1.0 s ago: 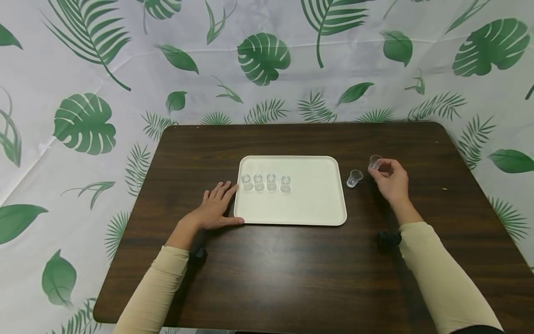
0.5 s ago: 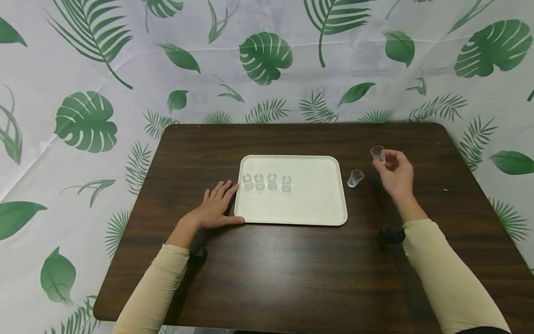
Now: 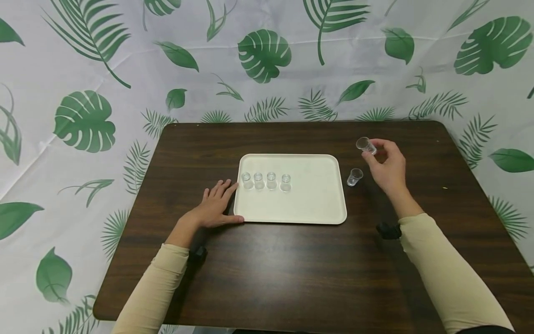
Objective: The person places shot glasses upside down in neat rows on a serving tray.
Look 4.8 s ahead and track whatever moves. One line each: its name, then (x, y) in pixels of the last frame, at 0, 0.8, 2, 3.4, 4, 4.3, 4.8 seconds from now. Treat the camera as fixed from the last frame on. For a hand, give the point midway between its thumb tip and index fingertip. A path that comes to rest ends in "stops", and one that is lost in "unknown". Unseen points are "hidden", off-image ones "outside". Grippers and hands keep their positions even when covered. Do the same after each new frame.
clear shot glass: (365, 146) (329, 163) (300, 181) stops
right hand: (370, 147) (333, 163) (305, 185) (305, 189) (325, 174) (350, 171) (357, 177)

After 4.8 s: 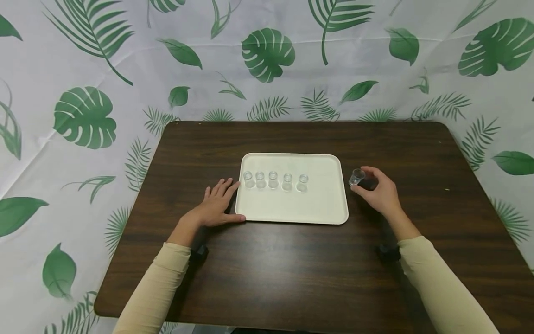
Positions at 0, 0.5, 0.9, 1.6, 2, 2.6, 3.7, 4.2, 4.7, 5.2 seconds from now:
clear shot glass: (356, 177) (355, 178) (355, 177) (363, 174) (371, 169) (363, 163) (321, 178) (318, 181) (315, 182) hidden
right hand: (359, 177) (357, 179) (357, 178) (365, 174) (372, 169) (364, 163) (326, 178) (322, 182) (321, 183) unknown

